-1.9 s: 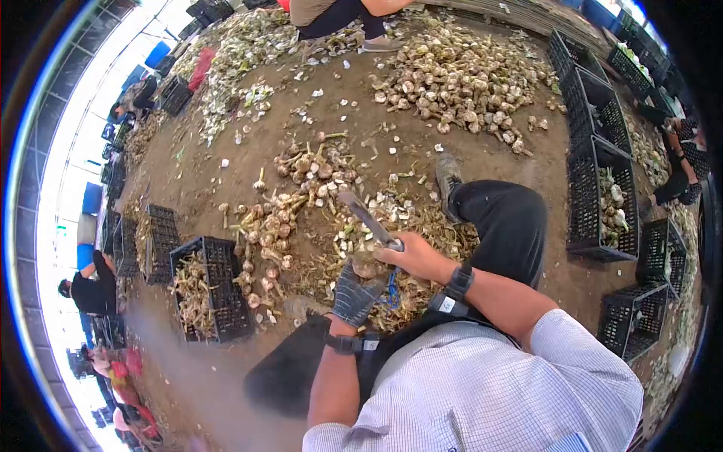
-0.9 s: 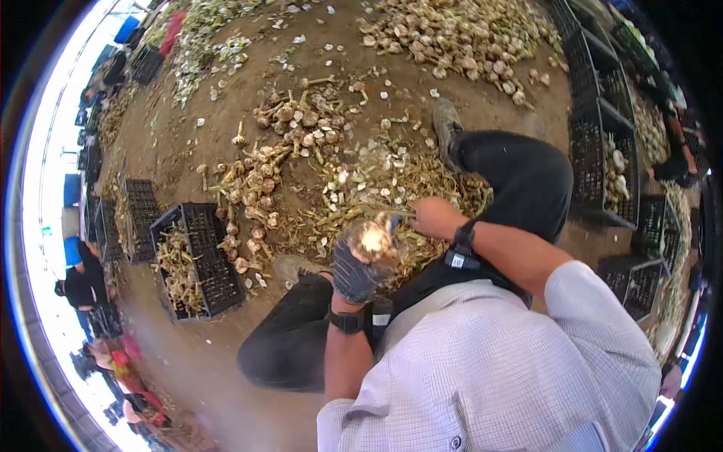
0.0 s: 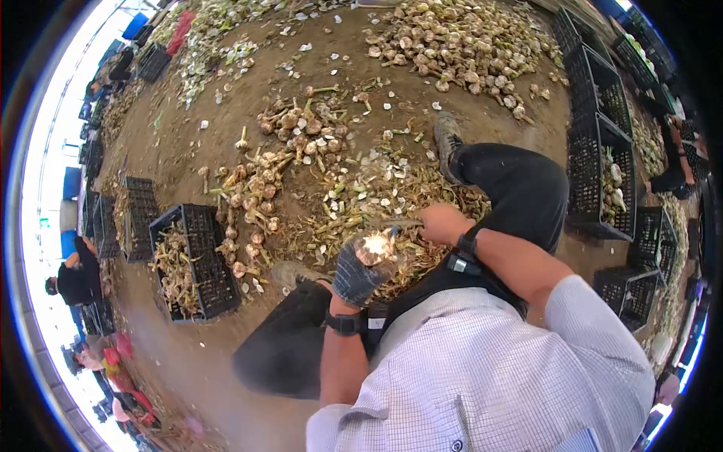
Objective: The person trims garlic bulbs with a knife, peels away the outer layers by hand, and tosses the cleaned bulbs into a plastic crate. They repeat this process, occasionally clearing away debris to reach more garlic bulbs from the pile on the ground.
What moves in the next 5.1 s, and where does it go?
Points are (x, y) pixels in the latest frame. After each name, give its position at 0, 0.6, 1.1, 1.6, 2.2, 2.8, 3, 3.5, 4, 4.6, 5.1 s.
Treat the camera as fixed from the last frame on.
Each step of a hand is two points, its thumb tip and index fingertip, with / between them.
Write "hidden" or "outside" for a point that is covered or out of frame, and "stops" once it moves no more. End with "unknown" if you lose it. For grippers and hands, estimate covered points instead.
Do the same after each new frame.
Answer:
broad-bladed knife: (398, 223) (391, 211) (384, 228) (380, 214) (383, 236) (381, 208) (374, 204) (500, 105) (407, 142) (372, 173) (363, 231)
garlic bulb with stalk: (375, 247) (356, 229) (361, 261) (358, 268) (368, 243) (357, 241) (377, 244) (439, 75) hidden hidden hidden
garlic bulb with stalk: hidden hidden hidden hidden hidden hidden hidden hidden hidden (297, 209) (358, 264)
left hand: (390, 262)/(385, 245) (372, 246)/(353, 228) (348, 243)/(363, 235) (362, 263)/(365, 253) (374, 249)/(362, 241) (370, 244)/(357, 235) (383, 250)/(368, 235) (336, 214)/(329, 218) (274, 227)/(265, 237) (295, 214)/(294, 206) (363, 252)/(362, 238)
right hand: (418, 233)/(424, 225) (381, 232)/(386, 211) (393, 241)/(391, 227) (398, 228)/(407, 224) (390, 244)/(398, 235) (390, 230)/(403, 229) (377, 237)/(382, 224) (469, 105)/(469, 108) (397, 168)/(403, 169) (381, 192)/(384, 197) (385, 240)/(387, 227)

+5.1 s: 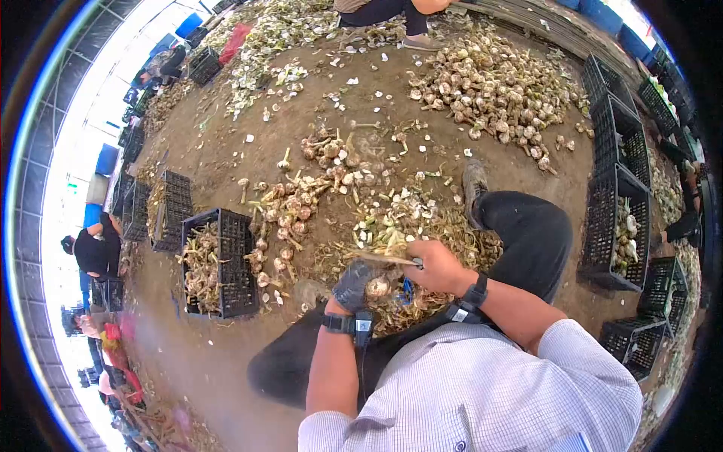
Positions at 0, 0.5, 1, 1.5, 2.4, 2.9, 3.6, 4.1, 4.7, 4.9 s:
broad-bladed knife: (387, 259) (393, 273) (400, 228) (388, 284) (422, 261) (423, 265) (409, 270) (407, 225) (402, 270) (402, 274)
garlic bulb with stalk: (378, 287) (389, 282) (390, 269) (387, 266) (363, 257) (338, 222) hidden hidden hidden hidden
garlic bulb with stalk: hidden hidden hidden hidden hidden hidden hidden (374, 244) (398, 257) (400, 261)
left hand: (385, 277)/(386, 265) (383, 264)/(394, 263) (404, 283)/(397, 264) (400, 291)/(394, 277) (409, 282)/(395, 255) (352, 224)/(344, 221) (300, 260)/(293, 254) (370, 254)/(369, 236) (406, 278)/(403, 261) (412, 279)/(406, 267)
right hand: (406, 269)/(409, 259) (401, 287)/(408, 270) (398, 258)/(398, 260) (412, 285)/(416, 275) (433, 266)/(442, 265) (432, 271)/(439, 269) (417, 277)/(428, 274) (410, 250)/(411, 252) (426, 278)/(433, 266) (430, 281)/(434, 269)

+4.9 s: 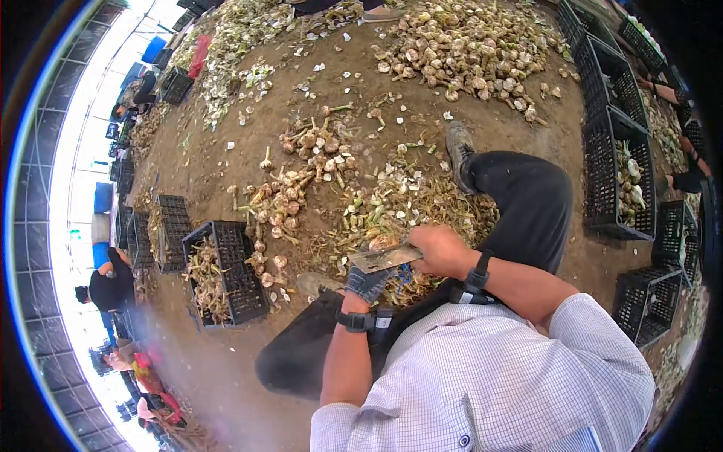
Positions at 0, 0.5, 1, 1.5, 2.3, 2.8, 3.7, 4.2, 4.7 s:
broad-bladed knife: (384, 258) (406, 241) (395, 207) (372, 256) (392, 256) (400, 257) (381, 200) (376, 229) (379, 269)
garlic bulb with stalk: (383, 243) (366, 266) (389, 252) (382, 268) (370, 85) hidden hidden hidden hidden
garlic bulb with stalk: (280, 262) (280, 262) (280, 262) (280, 262) (280, 262) (303, 254) (374, 229) (378, 249) (381, 250)
left hand: (398, 260)/(391, 248) (385, 272)/(378, 257) (405, 265)/(383, 242) (397, 278)/(392, 257) (353, 161)/(339, 141) (294, 259)/(282, 259) (380, 245)/(373, 221) (394, 264)/(387, 251) (395, 267)/(388, 252)
right hand: (414, 260)/(417, 247) (431, 251)/(439, 245) (389, 250)/(391, 237) (387, 262)/(390, 252) (410, 240)/(423, 242) (408, 256)/(418, 251) (377, 227)/(378, 231) (383, 251)/(386, 249) (402, 270)/(404, 257)

